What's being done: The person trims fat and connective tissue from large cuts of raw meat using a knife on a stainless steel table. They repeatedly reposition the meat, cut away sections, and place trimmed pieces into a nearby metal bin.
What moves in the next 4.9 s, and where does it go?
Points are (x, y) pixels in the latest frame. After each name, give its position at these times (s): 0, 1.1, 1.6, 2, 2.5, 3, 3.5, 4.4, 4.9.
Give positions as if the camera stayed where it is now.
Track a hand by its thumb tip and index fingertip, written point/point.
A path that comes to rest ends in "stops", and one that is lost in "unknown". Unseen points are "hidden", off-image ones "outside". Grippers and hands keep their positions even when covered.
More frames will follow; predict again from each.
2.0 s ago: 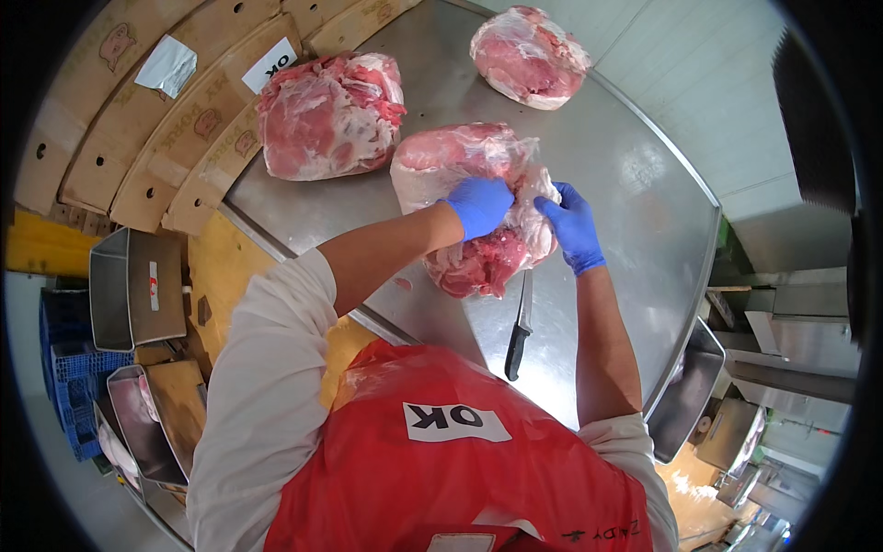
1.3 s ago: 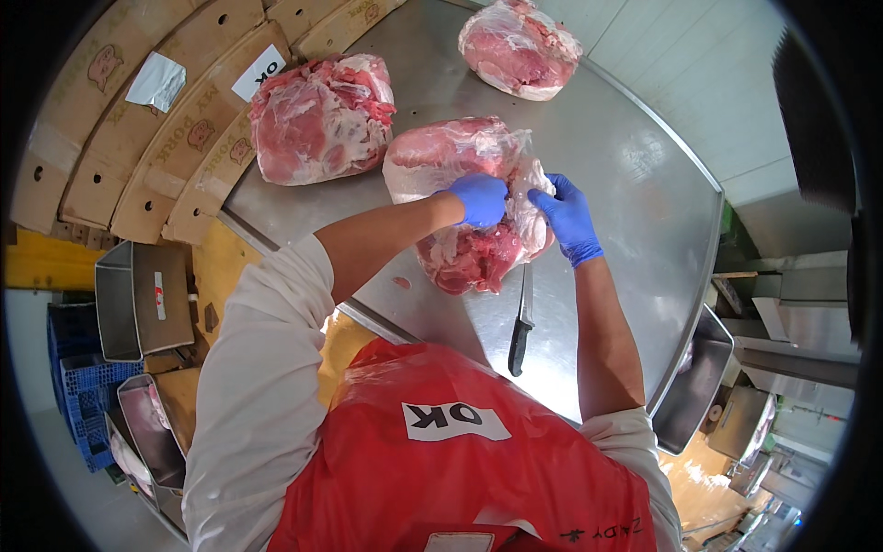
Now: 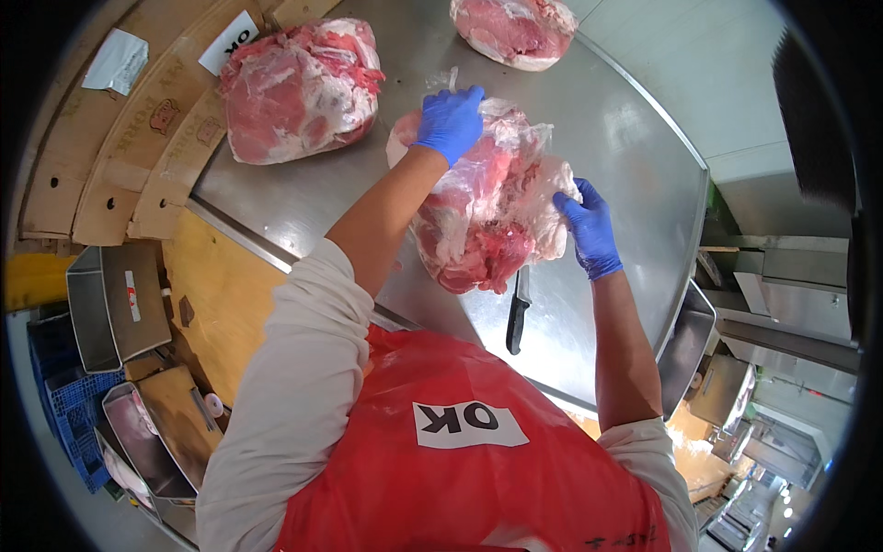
large raw pork cut with a fat flap: (480, 196) (485, 207) (485, 203) (490, 206) (497, 203) (499, 201) (487, 193) (490, 171) (489, 168)
black-handled knife: (520, 304) (525, 311) (597, 358) (549, 342) (586, 276) (567, 235) (570, 224) (581, 215) (582, 229)
left hand: (473, 112)/(476, 98) (470, 127)/(466, 114) (476, 127)/(469, 113) (481, 127)/(477, 115) (486, 131)/(482, 115) (487, 126)/(487, 115) (471, 135)/(470, 119) (462, 122)/(462, 104) (462, 123)/(463, 105)
right hand: (557, 194)/(557, 184) (512, 335)/(533, 323) (566, 398)/(572, 390) (555, 378)/(566, 356) (605, 320)/(632, 294) (606, 274)/(614, 238) (612, 266)/(620, 235) (614, 263)/(612, 234) (595, 263)/(597, 234)

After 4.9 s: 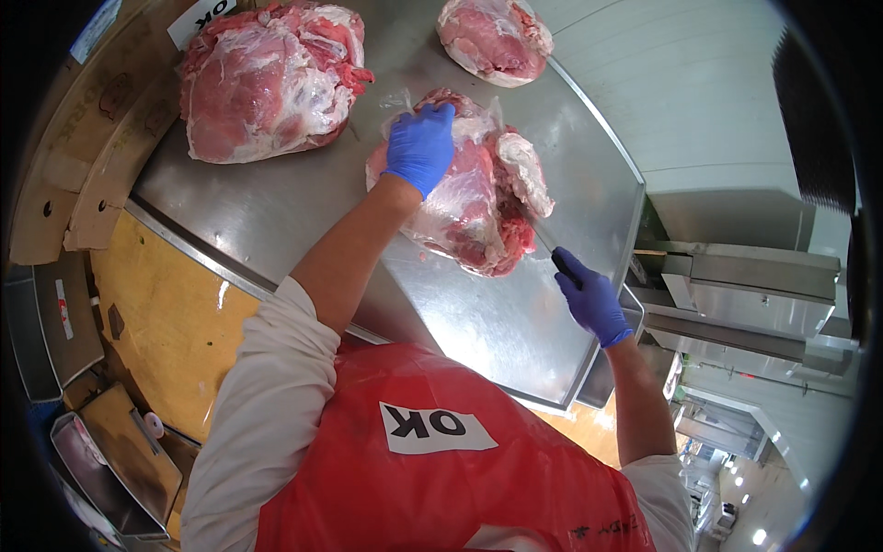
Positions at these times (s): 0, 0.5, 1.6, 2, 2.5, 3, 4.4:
black-handled knife: (550, 248) (551, 225) (560, 201) (544, 196) (562, 176) (562, 176) (530, 233)
left hand: (439, 135)/(443, 116) (441, 138)/(442, 118) (445, 138)/(446, 114) (449, 135)/(451, 110) (449, 128)/(453, 109) (440, 139)/(444, 115) (433, 125)/(448, 93)
right hand: (557, 278)/(559, 251) (571, 262)/(570, 237) (587, 232)/(587, 213) (584, 221)/(598, 226) (594, 186)/(592, 188) (600, 194)/(595, 182) (533, 247)/(525, 234)

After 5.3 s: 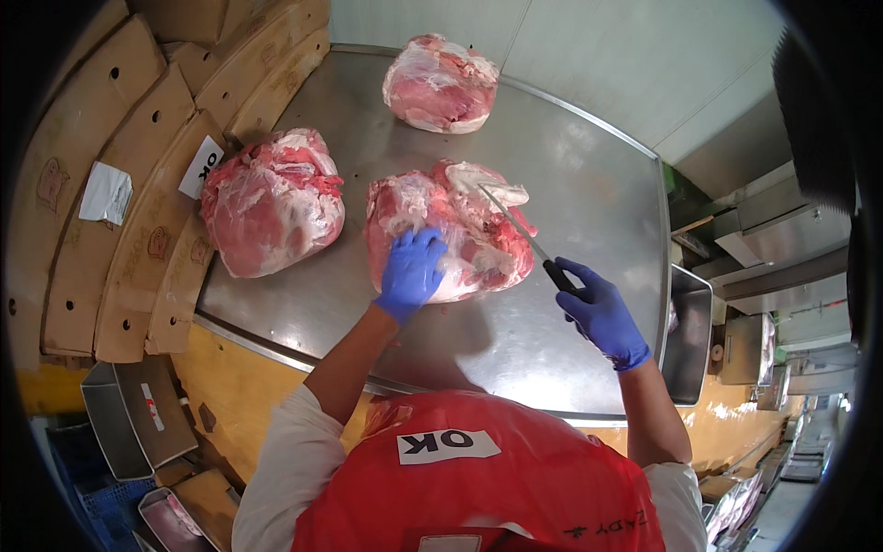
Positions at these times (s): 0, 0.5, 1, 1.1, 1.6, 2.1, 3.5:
large raw pork cut with a fat flap: (450, 230) (445, 230) (441, 233) (441, 233) (441, 233) (440, 232) (464, 267)
black-handled knife: (535, 247) (512, 240) (566, 344) (567, 355) (551, 362) (547, 382) (537, 372)
pale scrap of fatty membrane: hidden hidden (380, 187) (316, 224) (341, 301) stops
left hand: (437, 268)/(444, 248) (435, 205)/(422, 203) (358, 186)/(361, 184) (307, 228)/(303, 221) (441, 198)/(411, 171) (451, 159)/(446, 158) (477, 296)/(463, 261)
right hand: (559, 297)/(560, 264) (534, 279)/(531, 248) (566, 377)/(573, 353) (564, 386)/(571, 366) (551, 395)/(560, 375) (547, 413)/(557, 394) (549, 412)/(556, 390)

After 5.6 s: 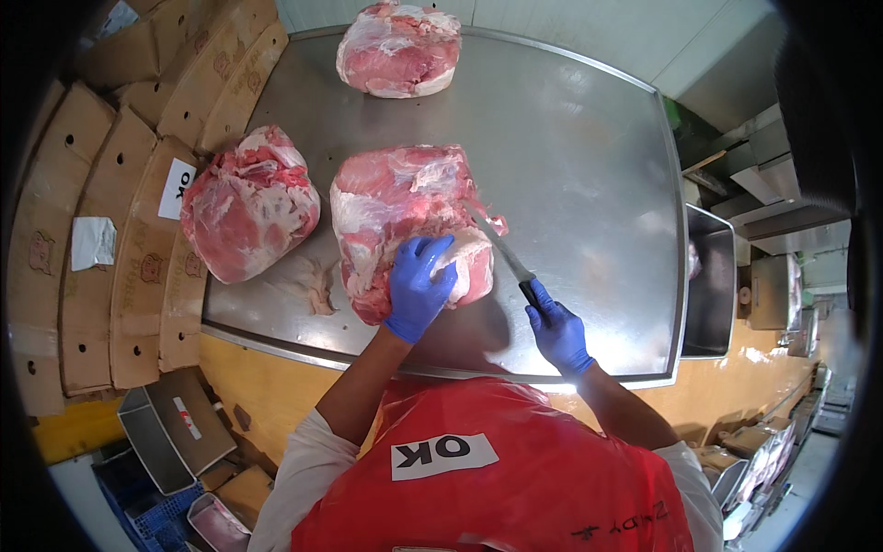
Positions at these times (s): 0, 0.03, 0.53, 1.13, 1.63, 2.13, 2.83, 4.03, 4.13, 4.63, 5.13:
large raw pork cut with a fat flap: (410, 228) (410, 229) (401, 240) (404, 244) (394, 238) (411, 226) (414, 243) (420, 255) (425, 256) (433, 256) (427, 253)
black-handled knife: (516, 266) (520, 268) (557, 250) (514, 244) (510, 285) (519, 319) (564, 226) (572, 272) (563, 262) (543, 287) (512, 278)
left hand: (452, 267)/(447, 240) (452, 268)/(447, 240) (346, 197)/(326, 180) (356, 191)/(340, 182) (337, 195)/(337, 202) (350, 240)/(344, 241) (367, 175)/(351, 169) (377, 181)/(359, 174) (383, 183)/(364, 175) (392, 184)/(364, 181) (378, 187)/(353, 184)
right hand: (530, 311)/(534, 283) (533, 314)/(538, 286) (586, 299)/(574, 272) (556, 300)/(544, 274) (510, 337)/(515, 309) (510, 355)/(522, 327) (570, 268)/(560, 263) (587, 319)/(574, 301) (583, 307)/(570, 294) (557, 327)/(560, 306) (505, 321)/(521, 296)

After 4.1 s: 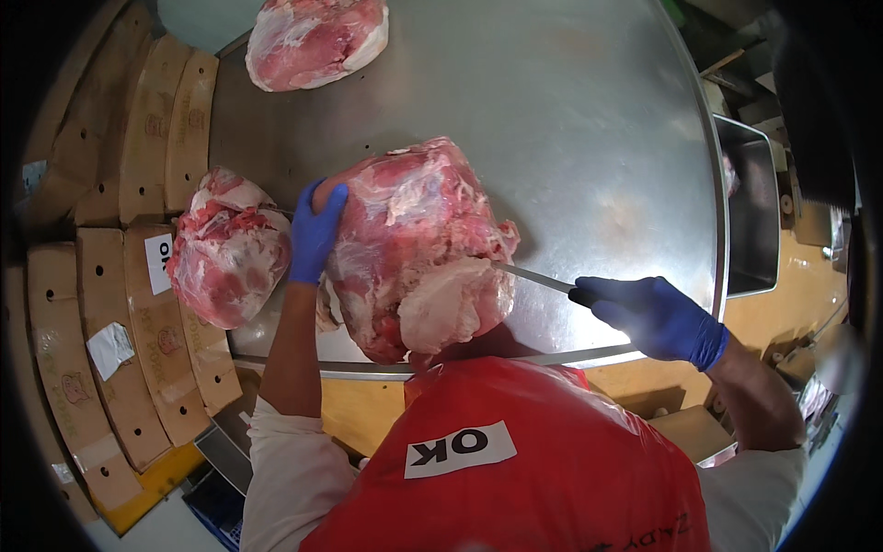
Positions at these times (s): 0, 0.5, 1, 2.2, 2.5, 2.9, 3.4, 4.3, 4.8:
black-handled knife: (555, 284) (547, 294) (506, 261) (579, 285) (595, 291) stops
small red meat trimming: hidden hidden hidden (481, 210) (504, 236) (472, 245) (495, 272) (482, 254) (540, 294)
left hand: (339, 189)/(323, 182) (350, 187)/(326, 187) (338, 194)/(318, 191) (436, 291)/(437, 263) (428, 293)/(430, 267) (418, 295)/(422, 270) (414, 301)/(412, 277) (423, 300)/(421, 274) (428, 305)/(432, 279)
right hand: (600, 308)/(584, 285) (575, 320)/(578, 291) (524, 299)/(536, 268) (486, 194)/(484, 193) (517, 252)/(515, 239) (475, 262)/(467, 232) (491, 251)/(485, 249) (480, 256)/(481, 247) (526, 234)/(529, 230)

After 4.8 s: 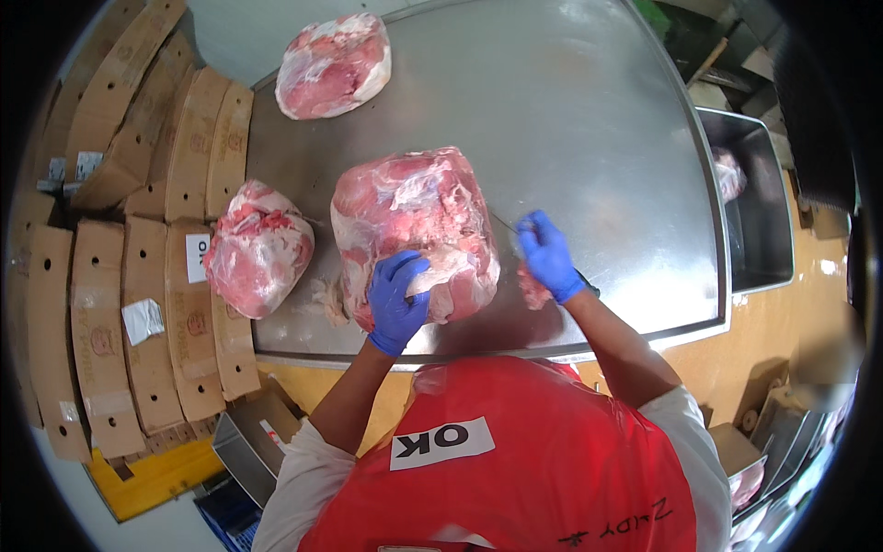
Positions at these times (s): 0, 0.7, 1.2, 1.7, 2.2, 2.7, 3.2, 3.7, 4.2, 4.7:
large raw pork cut with a fat flap: (414, 235) (432, 235) (430, 238) (412, 237) (419, 229) (404, 207) (392, 221) (426, 257) (443, 293) (428, 281)
black-handled knife: (585, 283) (585, 283) (585, 283) (585, 283) (585, 283) (585, 283) (585, 283) (585, 283) (600, 288) (591, 304)
small red meat trimming: (533, 286) (526, 261) (657, 263) (650, 265) (701, 458) outside hidden hidden hidden hidden
left hand: (423, 287)/(424, 261) (407, 273)/(408, 251) (403, 258)/(400, 239) (378, 244)/(374, 226) (398, 211)/(398, 193) (381, 185)/(378, 169) (374, 191)/(361, 179) (411, 247)/(395, 231) (461, 301)/(443, 284) (465, 336)/(454, 312)
right hand: (516, 229)/(521, 227) (526, 204)/(529, 200) (668, 263)/(675, 258) (647, 269)/(651, 260) (703, 462)/(715, 449) outside (695, 523)/(690, 525) (681, 362)/(682, 355) (601, 307)/(614, 281) (613, 339)/(616, 316)

